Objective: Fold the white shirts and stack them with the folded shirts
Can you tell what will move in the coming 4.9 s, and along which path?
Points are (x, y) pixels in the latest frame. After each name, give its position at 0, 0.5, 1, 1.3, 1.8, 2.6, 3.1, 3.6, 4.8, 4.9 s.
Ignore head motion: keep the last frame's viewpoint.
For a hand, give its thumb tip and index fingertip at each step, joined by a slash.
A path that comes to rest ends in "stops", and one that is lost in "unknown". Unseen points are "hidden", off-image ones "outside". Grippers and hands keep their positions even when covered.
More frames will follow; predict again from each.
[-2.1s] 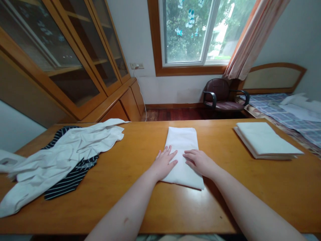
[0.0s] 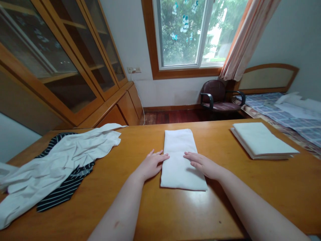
folded white shirt: (181, 158) (181, 155) (177, 148) (178, 146) (177, 146) (177, 149) (178, 151) (177, 154) (173, 155) (174, 154)
left hand: (163, 164)/(171, 157) (165, 157)/(170, 155) (159, 151)/(161, 151) (165, 157)/(165, 153) (165, 154)/(164, 155) (164, 153)/(161, 153) (164, 153)/(161, 145) (172, 160)/(166, 145) (168, 154)/(164, 145) (170, 153)/(168, 143)
right hand: (190, 163)/(184, 157) (201, 152)/(188, 154) (190, 159)/(187, 154) (192, 154)/(190, 150) (192, 150)/(190, 148) (193, 149)/(192, 149) (194, 148)/(194, 146) (193, 152)/(189, 149) (176, 150)/(179, 140) (177, 150)/(179, 140)

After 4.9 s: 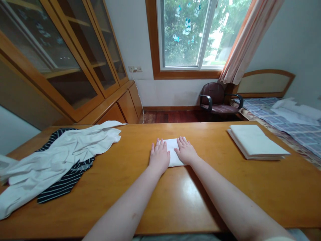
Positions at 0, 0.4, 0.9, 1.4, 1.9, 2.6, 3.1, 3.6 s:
folded white shirt: (173, 152) (175, 152) (175, 152) (174, 152) (173, 152) (176, 150) (177, 155) (176, 166)
left hand: (169, 151)/(167, 142) (174, 151)/(170, 140) (168, 148)/(167, 140) (174, 157)/(165, 144) (169, 153)/(158, 143) (163, 146)/(156, 137) (165, 148)/(164, 141) (164, 151)/(165, 144)
right hand: (175, 148)/(178, 139) (181, 145)/(181, 138) (181, 145)/(182, 138) (181, 145)/(182, 138) (182, 146)/(182, 138) (189, 140)/(191, 135) (188, 141)/(187, 137) (191, 137)/(178, 147)

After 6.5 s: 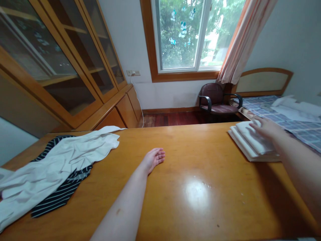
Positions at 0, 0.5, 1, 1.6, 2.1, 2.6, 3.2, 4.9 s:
folded white shirt: (256, 137) (254, 137) (259, 136) (263, 138) stops
white short-sleeved shirt: (55, 167) (55, 167) (55, 167) (55, 167) (55, 167) (54, 167) (83, 165) (141, 155)
black garment with white stripes: (64, 187) (64, 187) (64, 187) (64, 187) (64, 187) (64, 187) (64, 187) (79, 161)
left hand: (160, 150)/(162, 150) (160, 149)/(162, 149) (160, 149)/(162, 150) (160, 149)/(161, 150) (141, 148)/(137, 143) (112, 156)/(112, 156) (144, 160)/(146, 163) (105, 176)/(92, 169)
right hand: (250, 124)/(255, 120) (242, 127)/(252, 124) (246, 135)/(266, 134) (198, 140)/(200, 146) (184, 147)/(189, 152) (184, 147)/(189, 152) (184, 146)/(188, 152) (205, 149)/(202, 150)

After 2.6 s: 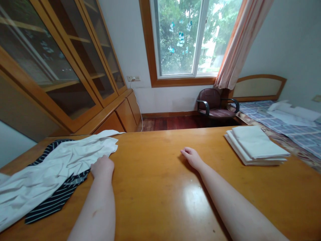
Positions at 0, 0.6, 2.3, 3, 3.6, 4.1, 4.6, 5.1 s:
white short-sleeved shirt: (52, 171) (81, 169) (138, 159) (156, 158) (179, 167) (179, 172) (175, 180) (176, 183)
black garment with white stripes: (60, 192) (60, 192) (77, 165) (87, 174) stops
left hand: (109, 160)/(110, 160) (141, 164)/(143, 167) (102, 180)/(89, 173) (124, 166)/(111, 156) (156, 162)/(153, 152) (165, 162)/(166, 152) (166, 170)/(169, 157) (156, 157)/(156, 152)
right hand: (181, 151)/(186, 156) (181, 150)/(185, 155) (201, 152)/(199, 154) (177, 162)/(181, 161) (180, 168)/(173, 162) (180, 173)/(175, 159) (171, 188)/(171, 178) (179, 161)/(178, 152)

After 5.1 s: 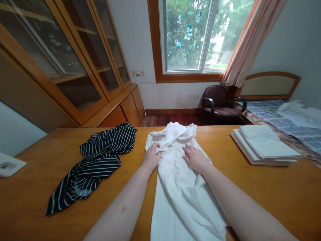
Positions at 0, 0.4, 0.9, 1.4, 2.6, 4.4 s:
left hand: (160, 151)/(161, 147) (135, 147)/(140, 144) (166, 156)/(163, 143) (154, 160)/(159, 149) unknown
right hand: (184, 156)/(183, 148) (187, 156)/(188, 148) (188, 154)/(191, 155) (192, 151)/(195, 155) (200, 145)/(196, 140) (233, 139)/(231, 136)

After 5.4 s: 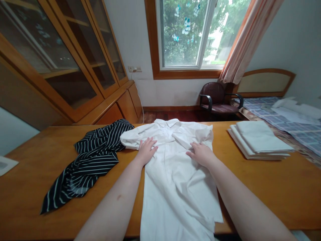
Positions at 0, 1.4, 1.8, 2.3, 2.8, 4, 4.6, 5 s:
white short-sleeved shirt: (176, 171) (172, 161) (171, 161) (165, 165) (168, 166) (172, 168) stops
left hand: (157, 147)/(157, 142) (162, 153)/(161, 143) (159, 153)/(156, 142) (142, 162)/(141, 150) (164, 154)/(164, 146) unknown
right hand: (188, 152)/(190, 146) (187, 150)/(188, 141) (187, 149)/(189, 140) (188, 149)/(189, 140) (187, 149)/(189, 140) (203, 183)/(200, 160) (193, 157)/(193, 148) (184, 146)/(186, 137)

